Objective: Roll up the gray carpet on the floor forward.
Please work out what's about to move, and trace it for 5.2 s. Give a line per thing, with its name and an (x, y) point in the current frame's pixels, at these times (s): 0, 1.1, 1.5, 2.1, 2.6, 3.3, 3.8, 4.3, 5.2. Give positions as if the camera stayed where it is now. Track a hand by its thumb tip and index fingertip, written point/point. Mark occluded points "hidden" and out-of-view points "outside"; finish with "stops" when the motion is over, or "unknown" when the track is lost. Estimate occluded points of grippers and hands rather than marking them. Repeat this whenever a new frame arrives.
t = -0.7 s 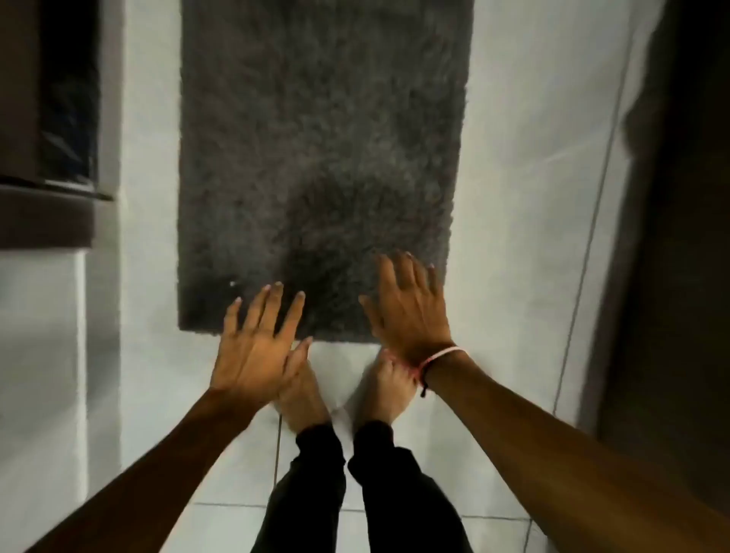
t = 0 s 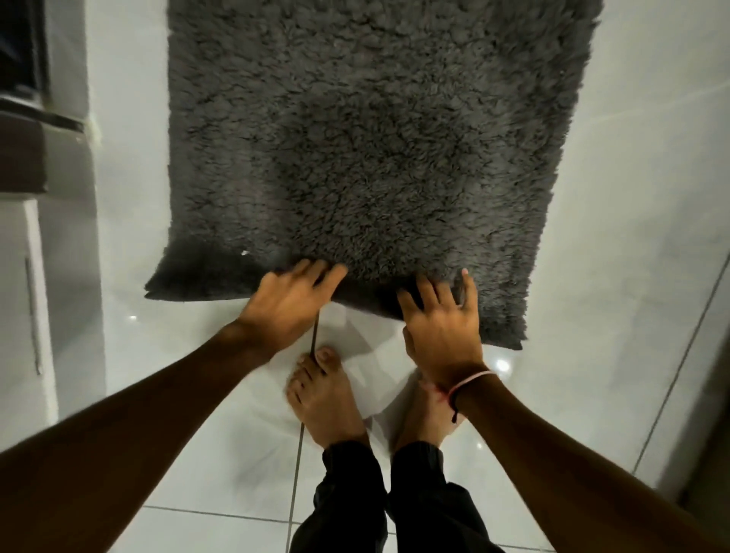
gray shaggy carpet with cream backing: (367, 154) (385, 100) (388, 60) (377, 124) (375, 101) (370, 132) (374, 152) (379, 162) (381, 178)
left hand: (303, 299)/(331, 269) (293, 276)/(320, 258) (316, 234)/(305, 170) (285, 313)/(303, 254) (292, 277)/(295, 192) (294, 257)/(299, 169) (298, 247)/(319, 178) (308, 233)/(320, 130) (329, 269)/(339, 147)
right hand: (419, 324)/(409, 293) (474, 293)/(452, 259) (460, 209)/(479, 201) (479, 293)/(462, 257) (471, 278)/(479, 181) (499, 227)/(496, 145) (458, 251)/(463, 193) (467, 232)/(468, 127) (512, 245)/(539, 214)

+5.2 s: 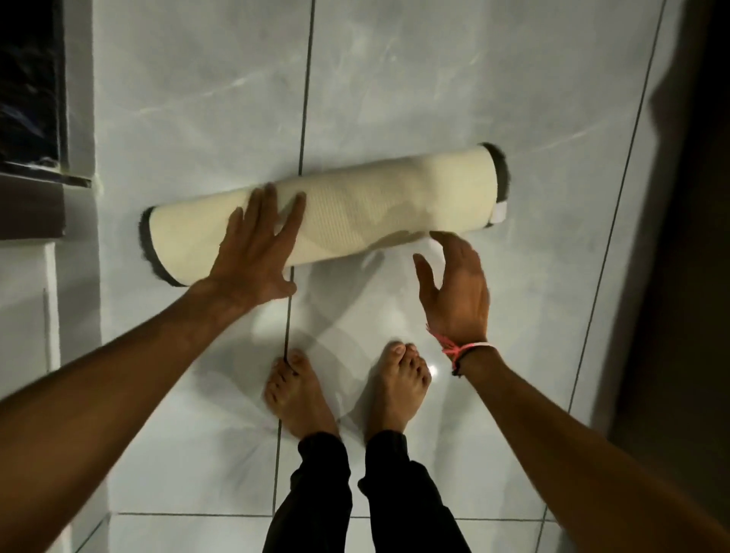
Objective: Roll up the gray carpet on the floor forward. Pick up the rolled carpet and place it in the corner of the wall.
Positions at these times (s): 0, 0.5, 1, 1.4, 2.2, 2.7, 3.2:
gray shaggy carpet with cream backing: (327, 213) (330, 207) outside hidden hidden hidden hidden
left hand: (291, 284)/(293, 193) (300, 262)/(294, 196) outside unknown
right hand: (419, 257)/(437, 234) (417, 160)/(423, 193) outside unknown

